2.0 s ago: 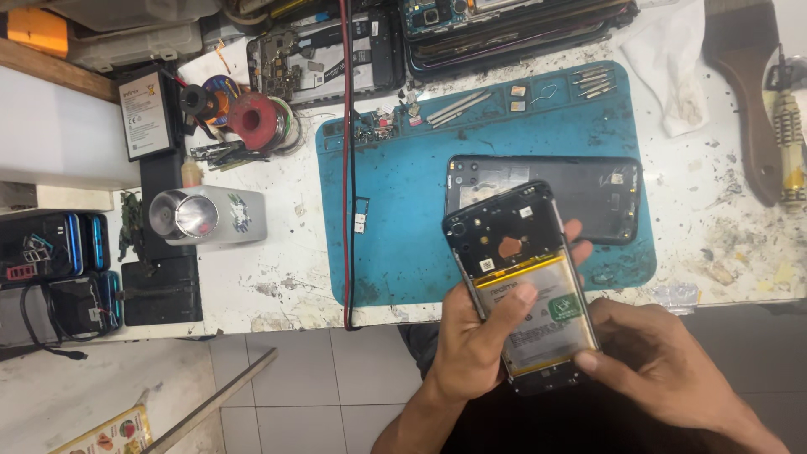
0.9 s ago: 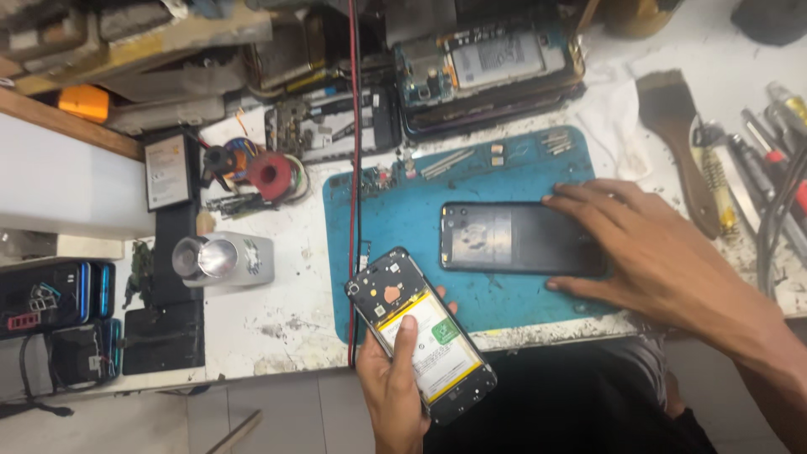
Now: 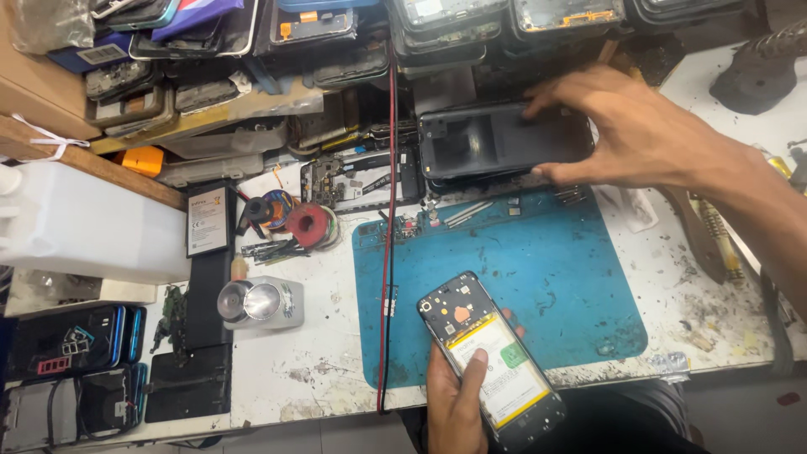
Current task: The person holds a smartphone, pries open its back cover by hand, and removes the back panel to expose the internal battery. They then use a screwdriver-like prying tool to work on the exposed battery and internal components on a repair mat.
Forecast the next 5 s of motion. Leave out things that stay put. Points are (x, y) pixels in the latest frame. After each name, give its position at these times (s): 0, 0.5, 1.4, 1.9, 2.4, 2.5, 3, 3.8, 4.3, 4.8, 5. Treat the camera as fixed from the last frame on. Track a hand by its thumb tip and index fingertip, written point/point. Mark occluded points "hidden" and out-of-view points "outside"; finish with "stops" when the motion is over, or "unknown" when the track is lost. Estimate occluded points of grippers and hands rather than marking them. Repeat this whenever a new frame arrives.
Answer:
smartphone with exposed battery: (492, 361) (493, 362) (532, 331) (518, 318) (508, 308) (505, 306) (496, 308) (464, 278) (438, 273) (481, 283) (511, 303)
cream-handled screwdriver: (716, 237) (716, 237) (716, 237) (748, 220) (782, 211) (777, 214) (801, 218) (732, 293) (578, 326) (740, 312) (705, 287)
left hand: (483, 349)/(471, 305) (486, 351)/(474, 307) (535, 338)/(532, 286) (540, 350)/(536, 256) (534, 345)/(520, 252) (531, 342)/(515, 251) (529, 344)/(511, 254) (486, 309)/(473, 217) (444, 296)/(433, 207) (506, 324)/(482, 226) (535, 344)/(530, 254)
right hand: (545, 178)/(539, 107) (543, 165)/(528, 94) (707, 258)/(715, 237) (706, 228)/(713, 203) (761, 207)/(744, 188) (778, 214)/(750, 197) (705, 217)/(725, 195) (683, 301)/(656, 314) (558, 374)/(557, 333) (723, 315)/(715, 311) (762, 326)/(706, 292)

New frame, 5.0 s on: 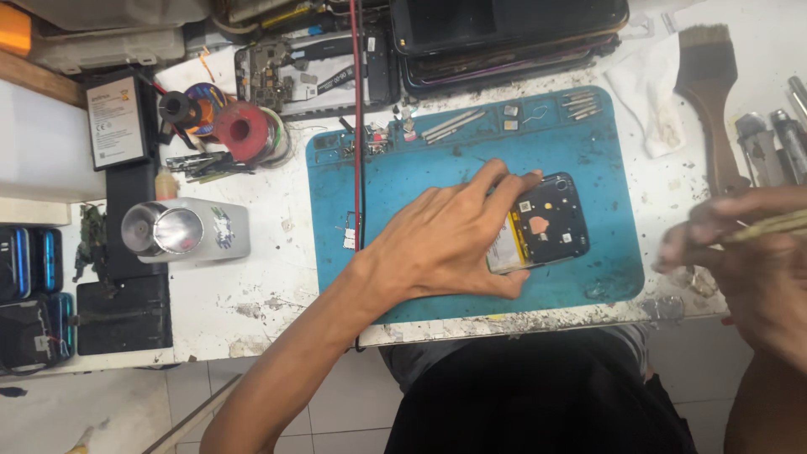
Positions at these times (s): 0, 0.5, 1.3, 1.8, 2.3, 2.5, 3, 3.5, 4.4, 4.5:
smartphone with exposed battery: (494, 232) (484, 243) (482, 248) (487, 246) (481, 242) (479, 244) (494, 244) (489, 247) stops
cream-handled screwdriver: (763, 228) (692, 192) (625, 229) (579, 271) (571, 255) (587, 263) (588, 268) (578, 267) (586, 257) (591, 256)
left hand: (515, 278)/(523, 176) (521, 289)/(521, 195) (514, 307)/(526, 248) (515, 304)/(535, 246) (513, 294)/(525, 249) (515, 301)/(521, 260) (526, 303)/(526, 268) (517, 297)/(523, 265) (518, 297)/(531, 257) (518, 291)/(526, 256)
right hand: (773, 268)/(716, 228) (647, 233)/(606, 195) (567, 254)/(664, 202) (592, 312)/(599, 282) (600, 268)/(594, 279) (602, 281)/(606, 275) (609, 289)/(596, 277) (620, 299)/(609, 280) (612, 259)/(570, 247) (609, 273)/(588, 251)

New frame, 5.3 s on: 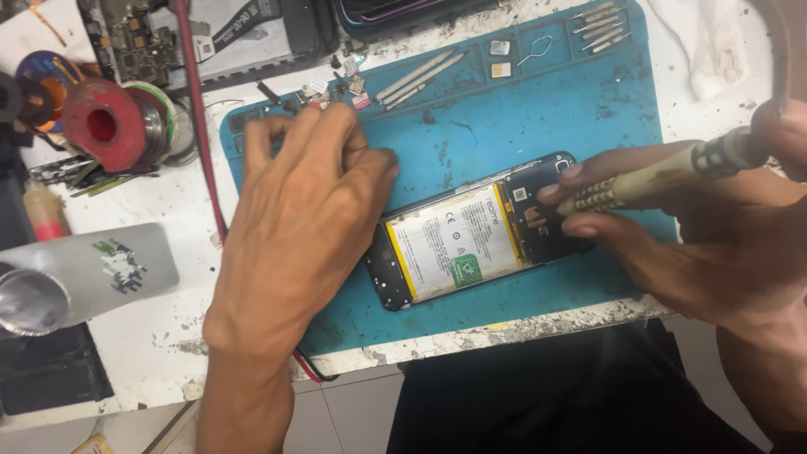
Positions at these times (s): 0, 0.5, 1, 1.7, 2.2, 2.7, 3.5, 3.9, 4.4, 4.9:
cream-handled screwdriver: (656, 178) (649, 185) (596, 215) (565, 209) (607, 204) (587, 208) (556, 210) (547, 203) (586, 178) (553, 206)
left hand: (379, 178)/(371, 179) (376, 181)/(369, 174) (497, 233)/(497, 169) (549, 264)/(539, 149) (376, 155)/(365, 146) (354, 152)/(341, 146) (510, 298)/(517, 245) (511, 282)/(495, 248) (509, 241)/(487, 202) (512, 286)/(489, 196)
right hand: (591, 226)/(599, 196) (573, 223)/(581, 203) (636, 231)/(597, 215) (635, 211)/(638, 198) (613, 199)/(611, 183) (608, 225)/(611, 222) (604, 225)/(602, 200) (550, 243)/(561, 174) (570, 222)/(604, 129) (563, 237)/(554, 191)

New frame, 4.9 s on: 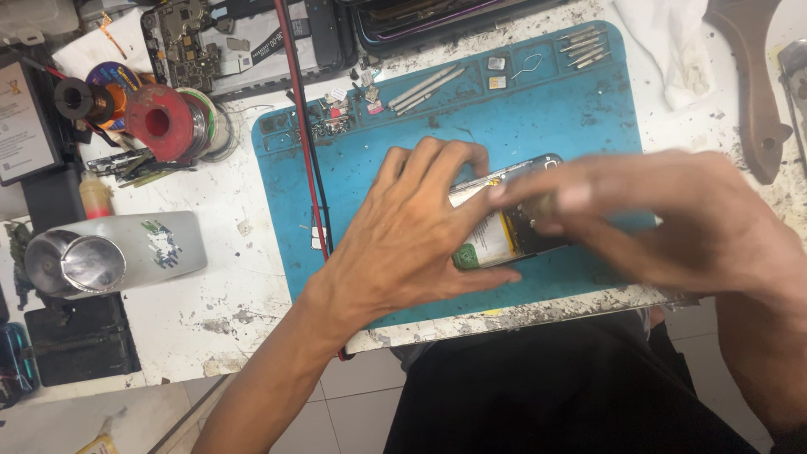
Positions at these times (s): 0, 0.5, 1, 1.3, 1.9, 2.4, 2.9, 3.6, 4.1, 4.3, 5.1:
smartphone with exposed battery: (473, 224) (477, 216) (484, 211) stops
cream-handled screwdriver: (545, 206) (575, 214) (569, 194) (567, 186) (594, 170) (632, 122) (611, 95) (582, 107) (567, 111) (569, 122) (576, 101)
left hand: (510, 283)/(489, 199) (514, 269)/(501, 185) (518, 265)/(507, 190) (518, 266)/(500, 191) (521, 236)/(505, 194) (463, 181)/(444, 165) (400, 172)/(390, 164) (388, 172)/(376, 162) (374, 151)/(359, 153) (386, 143)/(378, 130) (533, 146)/(537, 60)
right hand: (555, 236)/(544, 189) (606, 225)/(600, 204) (616, 194)/(608, 177) (597, 193)/(600, 162) (586, 207)/(615, 126) (597, 149)/(691, 21) (581, 121)/(679, 22) (565, 146)/(620, 58) (564, 170)/(588, 65) (575, 136)/(606, 85) (589, 115)/(602, 82)

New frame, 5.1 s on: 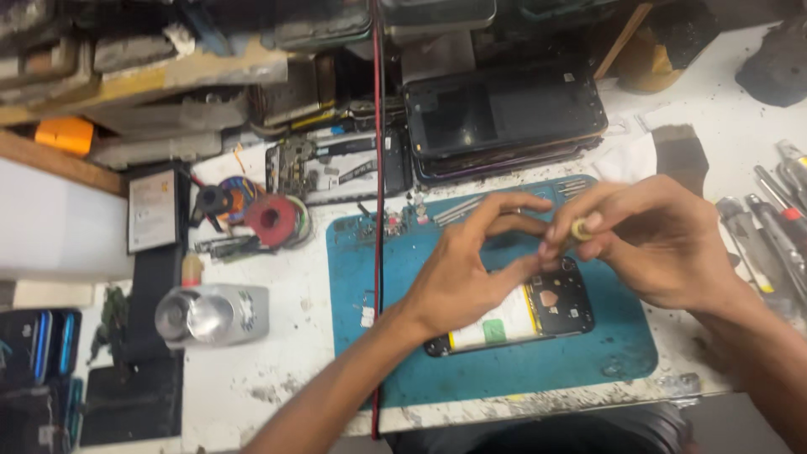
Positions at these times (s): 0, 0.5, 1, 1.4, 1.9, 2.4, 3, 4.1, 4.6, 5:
cream-handled screwdriver: (571, 236) (559, 248) (560, 234) (560, 231) (562, 244) (549, 231) (583, 207) (676, 200) (660, 232) (642, 256)
left hand: (542, 264)/(541, 205) (557, 274)/(542, 204) (554, 273)/(547, 195) (545, 303)/(534, 208) (514, 303)/(501, 250) (491, 262)/(482, 248) (519, 279)/(510, 263) (452, 247)/(451, 235) (536, 355)/(539, 323) (537, 355)/(536, 325)
right hand: (582, 245)/(588, 226) (571, 285)/(572, 243) (583, 230)/(570, 208) (580, 246)/(573, 205) (566, 248)/(570, 220) (563, 265)/(560, 202) (576, 233)/(617, 164) (637, 226)/(627, 211) (637, 247)/(703, 191) (633, 278)/(674, 231)

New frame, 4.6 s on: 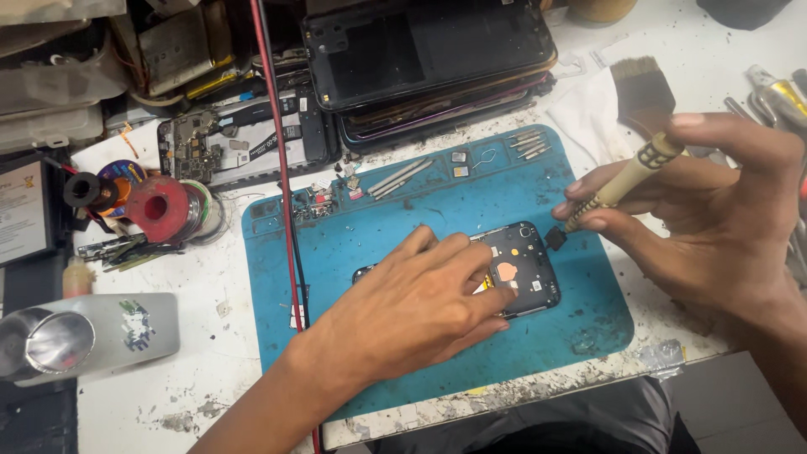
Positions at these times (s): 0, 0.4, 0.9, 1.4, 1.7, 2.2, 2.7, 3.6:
cream-handled screwdriver: (624, 180) (606, 210) (599, 224) (586, 216) (581, 216) (575, 200) (590, 215) (579, 204)
left hand: (500, 336)/(501, 299) (501, 335)/(498, 302) (498, 337)/(495, 304) (497, 331)/(499, 296) (519, 298)/(515, 256) (582, 244)/(566, 136) (585, 266)/(580, 143) (545, 285)/(554, 166)
right hand: (601, 202)/(670, 121) (599, 238)/(639, 173) (614, 238)/(625, 185) (600, 216)/(612, 186) (586, 231)/(603, 182) (619, 173)/(593, 157) (613, 231)/(630, 171) (607, 229)/(609, 162)

